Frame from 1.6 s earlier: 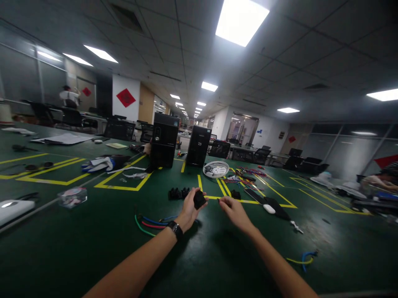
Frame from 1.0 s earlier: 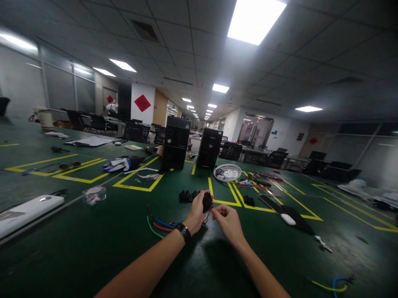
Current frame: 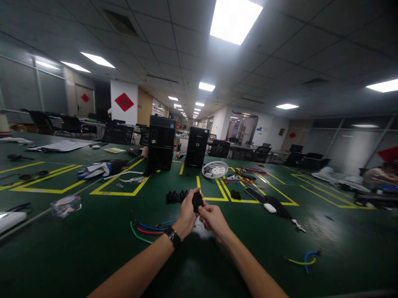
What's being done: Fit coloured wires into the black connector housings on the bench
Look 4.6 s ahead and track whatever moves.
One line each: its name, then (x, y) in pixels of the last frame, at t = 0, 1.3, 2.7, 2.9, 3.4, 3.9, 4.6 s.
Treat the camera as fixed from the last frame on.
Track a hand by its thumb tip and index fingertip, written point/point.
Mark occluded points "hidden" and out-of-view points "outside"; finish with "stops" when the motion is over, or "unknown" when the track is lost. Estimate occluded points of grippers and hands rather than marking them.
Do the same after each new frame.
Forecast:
black connector housing: (197, 201) (188, 193) (207, 198) stops
black connector housing: (236, 195) (236, 195) (236, 195) (234, 195) (207, 209) (207, 213) (199, 202)
thick blue wire: (307, 257) (307, 257) (307, 257) (307, 257) (307, 257) (309, 260) (259, 236)
left hand: (195, 189)/(201, 189) (187, 183)/(189, 176) (200, 198)/(201, 190) (204, 202)/(206, 194) (206, 200)/(211, 199) (206, 201)/(210, 203) (194, 191)/(200, 192)
right hand: (198, 206)/(200, 217) (197, 205)/(193, 213) (218, 190)/(216, 184) (228, 193)/(229, 189) (217, 209)/(211, 200) (304, 241)/(303, 243) (239, 197)/(236, 199)

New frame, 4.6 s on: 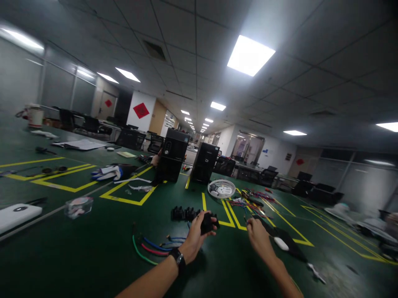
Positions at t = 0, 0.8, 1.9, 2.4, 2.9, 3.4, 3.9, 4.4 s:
black connector housing: (207, 223) (202, 220) (203, 222) (170, 193) (203, 220) (205, 249) (228, 232) (224, 224)
thick blue wire: (271, 277) (211, 232) (209, 233) (195, 246) (192, 261) stops
left hand: (203, 210)/(209, 213) (201, 208)/(203, 210) (203, 210)/(207, 211) (165, 190)/(173, 189) (201, 207)/(203, 212) (207, 214)/(206, 208) (180, 215)/(180, 208) (179, 214)/(179, 209)
right hand: (248, 224)/(245, 226) (212, 235)/(208, 225) (211, 236)/(206, 232) (206, 244)/(204, 252) (208, 225)/(206, 213) (213, 230)/(207, 226) (225, 235)/(226, 230) (224, 223)/(225, 218)

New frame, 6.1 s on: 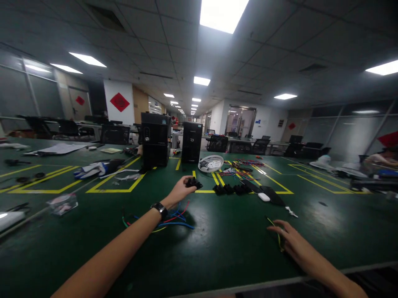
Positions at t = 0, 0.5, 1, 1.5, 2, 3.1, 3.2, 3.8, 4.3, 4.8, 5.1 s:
black connector housing: (193, 183) (178, 188) (175, 190) (177, 193) (179, 194) (181, 194) (180, 192) (179, 188) (155, 181) (161, 184) (172, 195)
short red wire: (185, 209) (185, 209) (185, 209) (185, 209) (185, 209) (185, 209) (185, 209) (185, 209) (186, 205) (248, 213) (258, 214)
thin yellow-green wire: (277, 232) (215, 201) (181, 195) (183, 198) (181, 198) (179, 197) (179, 197) (173, 192) hidden hidden hidden
long green and yellow wire: (154, 231) (154, 231) (154, 231) (154, 231) (154, 231) (154, 231) (154, 231) (154, 231) (131, 232) (205, 227) (240, 223)
long red wire: (136, 225) (136, 225) (136, 225) (136, 225) (136, 225) (136, 225) (136, 225) (136, 225) (175, 226) (214, 227) (246, 224)
long blue wire: (137, 218) (137, 218) (137, 218) (137, 218) (137, 218) (137, 218) (137, 218) (137, 218) (148, 220) (208, 223) (242, 220)
left hand: (196, 187)/(194, 178) (186, 194)/(179, 182) (184, 196)/(173, 180) (185, 197)/(174, 180) (185, 198)/(175, 181) (177, 185)/(180, 182) (176, 183)/(181, 181) (163, 177)/(168, 177) (145, 173)/(149, 172) (152, 176)/(155, 176) (168, 183)/(170, 186)
right hand: (282, 241)/(269, 228) (221, 204)/(219, 206) (187, 198)/(185, 196) (188, 199)/(185, 196) (188, 200)/(185, 198) (188, 201)/(182, 195) (188, 200)/(182, 194) (184, 195)/(185, 203) (151, 223)/(154, 207) (229, 228)/(221, 227) (257, 222)/(251, 213)

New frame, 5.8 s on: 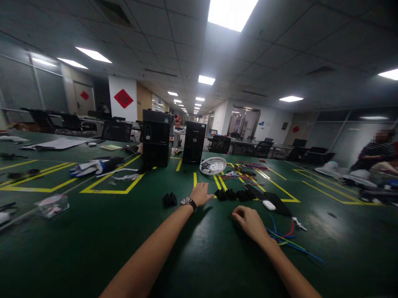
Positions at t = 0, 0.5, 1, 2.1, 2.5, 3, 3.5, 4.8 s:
black connector housing: (220, 195) (211, 194) (175, 195) (180, 199) (182, 200) (173, 201) (155, 187) (166, 201)
black connector housing: (231, 195) (231, 195) (231, 195) (231, 195) (231, 195) (231, 195) (231, 195) (216, 196)
thin blue wire: (274, 224) (258, 217) (209, 212) (216, 217) (221, 221) (182, 211) (198, 217) (186, 239)
left hand: (213, 195)/(209, 187) (214, 201)/(210, 189) (183, 206)/(175, 190) (182, 202)/(179, 189) (177, 195)/(183, 190) (170, 190)/(177, 191) (139, 177)/(145, 178) (196, 224)/(200, 207)
right hand: (235, 213)/(234, 216) (245, 180)/(245, 181) (178, 206)/(181, 211) (184, 205)/(191, 210) (187, 203)/(192, 210) (180, 210)/(181, 222) (170, 218)/(165, 215) (211, 191)/(213, 186)

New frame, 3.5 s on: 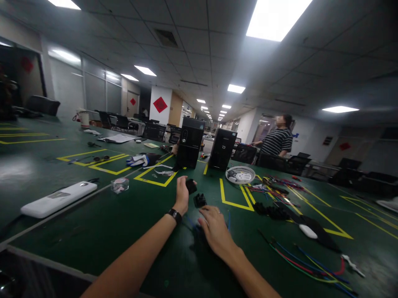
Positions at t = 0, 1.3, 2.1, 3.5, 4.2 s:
black connector housing: (190, 185) (198, 200) stops
black connector housing: (261, 209) (245, 205) (215, 216) (219, 216) (218, 205)
long green and yellow wire: (300, 270) (300, 270) (324, 278) (267, 253) (222, 219)
thin blue wire: (228, 222) (214, 241) stops
left hand: (182, 174)/(185, 175) (230, 227)/(234, 212) (216, 200)/(217, 203) (225, 207)/(228, 210) (217, 192)/(223, 196)
right hand: (206, 216)/(201, 212) (241, 199)/(243, 195) (266, 239)/(264, 240) (223, 219)/(226, 235) (222, 212)/(221, 219)

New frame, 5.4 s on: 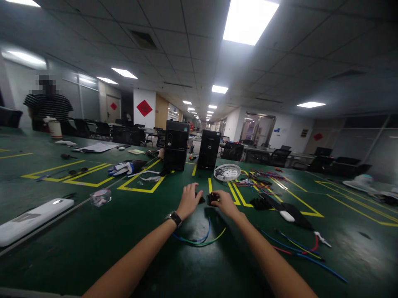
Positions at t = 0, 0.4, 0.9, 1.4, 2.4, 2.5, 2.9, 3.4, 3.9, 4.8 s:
black connector housing: (257, 204) (257, 204) (257, 204) (257, 204) (210, 202) (209, 204) (216, 204) (211, 199) stops
long red wire: (282, 250) (282, 250) (282, 250) (282, 250) (269, 236) (268, 236) (243, 211) (251, 223) (254, 227) (252, 227)
left hand: (204, 191)/(200, 187) (198, 202)/(196, 193) (201, 199)/(199, 192) (243, 197)/(239, 189) (214, 208)/(211, 197) (214, 210)/(211, 198) (223, 213)/(216, 199) (216, 206)/(211, 193) (211, 205)/(213, 192) (213, 206)/(215, 192)
right hand: (211, 202)/(210, 194) (211, 200)/(207, 190) (293, 235)/(286, 229) (284, 232)/(280, 232) (272, 239)/(268, 237) (273, 237)/(269, 238) (245, 213)/(242, 214) (215, 206)/(218, 210) (216, 204)/(219, 210) (217, 203)/(220, 210)

